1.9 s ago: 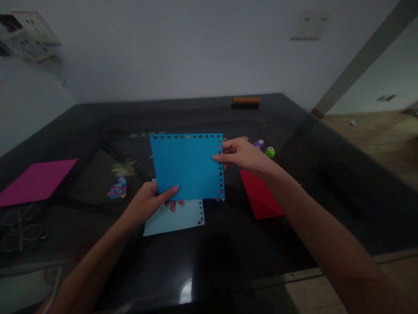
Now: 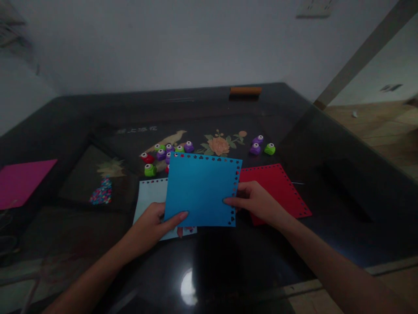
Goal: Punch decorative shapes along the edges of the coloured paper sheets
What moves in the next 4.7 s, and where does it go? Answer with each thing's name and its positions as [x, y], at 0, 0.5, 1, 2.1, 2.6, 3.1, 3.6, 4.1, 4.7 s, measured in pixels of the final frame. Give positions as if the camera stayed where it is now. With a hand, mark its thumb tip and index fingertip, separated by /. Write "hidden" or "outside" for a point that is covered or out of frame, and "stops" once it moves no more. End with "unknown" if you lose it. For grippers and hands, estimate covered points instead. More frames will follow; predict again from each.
bright blue paper sheet: [202, 190] [209, 182] [216, 174] [219, 172] [219, 168] [220, 166] [221, 166] [233, 151] [235, 147]
small green craft punch: [150, 170] [150, 170] [150, 170] [150, 170] [152, 171] [152, 168] [147, 162] [182, 178] [214, 201]
left hand: [187, 214]/[179, 234] [167, 188]/[170, 198] [139, 169]/[139, 164] [149, 159]/[144, 153] [150, 167]/[145, 168] [154, 172]/[149, 167] [153, 164]/[146, 160] [189, 184]/[183, 172] [215, 202]/[219, 189]
right hand: [223, 203]/[223, 204] [225, 196]/[227, 196] [230, 189]/[231, 189] [234, 187]/[233, 186] [236, 184]/[236, 185] [237, 182]/[237, 182] [237, 182]/[236, 182] [244, 174]/[244, 177] [242, 177]/[243, 172]

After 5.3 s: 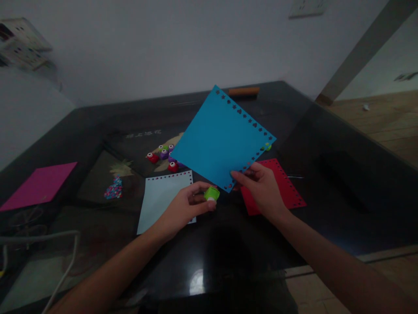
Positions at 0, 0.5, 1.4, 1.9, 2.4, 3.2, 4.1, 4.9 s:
bright blue paper sheet: [222, 139] [218, 144] [210, 147] [210, 146] [210, 145] [210, 147] [211, 147] [213, 147]
left hand: [217, 204]/[215, 192] [217, 204]/[214, 193] [214, 193]/[213, 192] stops
right hand: [230, 172]/[233, 171] [226, 176]/[229, 175] [216, 184]/[221, 185] [216, 183]/[220, 184] [216, 183]/[220, 183] [215, 183]/[219, 185] stops

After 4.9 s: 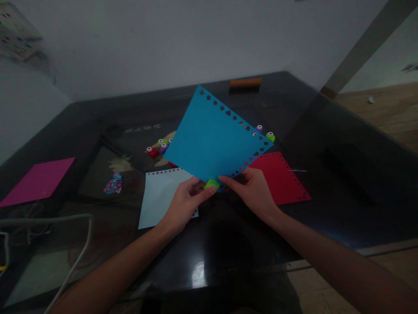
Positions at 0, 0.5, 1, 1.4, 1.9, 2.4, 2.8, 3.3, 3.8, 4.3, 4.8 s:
bright blue paper sheet: [215, 140] [212, 139] [212, 140] [213, 140] [215, 139] [224, 133] [229, 129] [230, 127] [225, 139] [243, 126] [314, 119]
small green craft punch: [212, 185] [214, 185] [214, 185] [215, 185] [216, 186] [211, 183] [205, 183] [204, 180] [202, 181] [204, 188] [214, 184]
left hand: [218, 188]/[216, 180] [217, 188]/[217, 182] [217, 187]/[218, 180] [217, 187]/[216, 185] [219, 189]/[218, 181] [215, 190]/[211, 179] [201, 192]/[213, 177] [200, 189]/[208, 175] [198, 189]/[209, 173] [205, 192]/[210, 176] [212, 186]/[214, 176]
right hand: [219, 177]/[223, 182] [219, 177]/[222, 180] [220, 176]/[222, 180] [219, 177]/[222, 180] [220, 176]/[224, 180] [225, 170]/[230, 176] [229, 167]/[232, 171] [232, 164]/[235, 172] [238, 160]/[236, 152] [258, 145]/[257, 138] [317, 143]/[316, 136]

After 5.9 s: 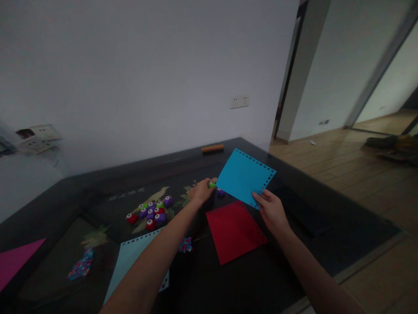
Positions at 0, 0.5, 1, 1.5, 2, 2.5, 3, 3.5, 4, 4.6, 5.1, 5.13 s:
bright blue paper sheet: [245, 177] [244, 178] [239, 181] [216, 204] [217, 209] [238, 209] [236, 224] [235, 226] stops
left hand: [215, 185]/[212, 181] [221, 184]/[219, 180] [214, 186]/[212, 182] [203, 216]/[204, 222] [203, 222]/[205, 229] [203, 225]/[207, 229] [213, 241]/[212, 226] unknown
right hand: [251, 193]/[253, 188] [251, 193]/[252, 187] [250, 194]/[250, 189] [232, 208]/[233, 205] [239, 201]/[239, 201] [249, 201]/[252, 197] [245, 211]/[246, 205] [244, 211]/[245, 205] [247, 205]/[249, 203] [248, 207]/[247, 205] stops

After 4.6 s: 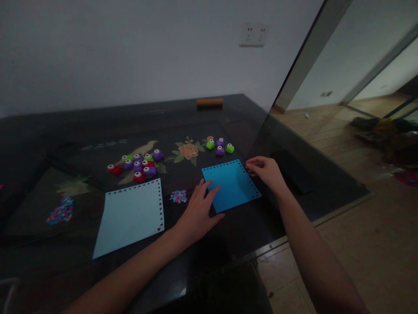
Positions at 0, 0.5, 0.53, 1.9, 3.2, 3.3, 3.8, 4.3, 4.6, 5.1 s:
left hand: [219, 214]/[221, 189] [217, 210]/[221, 189] [217, 210]/[222, 189] [215, 201]/[221, 182] [130, 200]/[129, 184] [134, 204]/[131, 184] [135, 207]/[132, 187] [123, 197]/[125, 185] [116, 195]/[116, 182] [119, 206]/[114, 213]
right hand: [247, 166]/[246, 164] [246, 167]/[245, 165] [246, 167]/[245, 165] [246, 166]/[245, 165] [154, 193]/[157, 177] [155, 196]/[157, 178] stops

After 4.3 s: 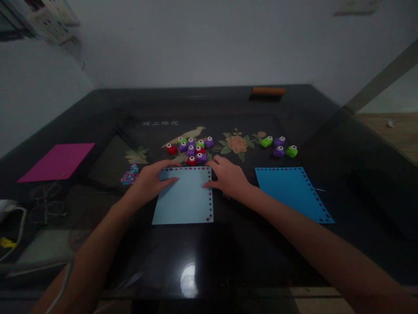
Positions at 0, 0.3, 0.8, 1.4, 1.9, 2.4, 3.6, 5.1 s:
pale blue paper sheet: [185, 194] [185, 194] [184, 194] [184, 175] [188, 169] [191, 169] [188, 168] [142, 135]
left hand: [178, 177]/[180, 166] [175, 175]/[173, 161] [175, 185]/[169, 190] [168, 172]/[169, 173] [181, 188]/[181, 176] [183, 190]/[184, 181] [183, 190]/[185, 177] [159, 158]/[155, 169]
right hand: [204, 185]/[207, 167] [205, 185]/[206, 166] [205, 185]/[208, 168] [211, 166]/[219, 173] [215, 160]/[222, 166] [217, 160]/[223, 166] [222, 166]/[224, 172] [205, 155]/[203, 152]

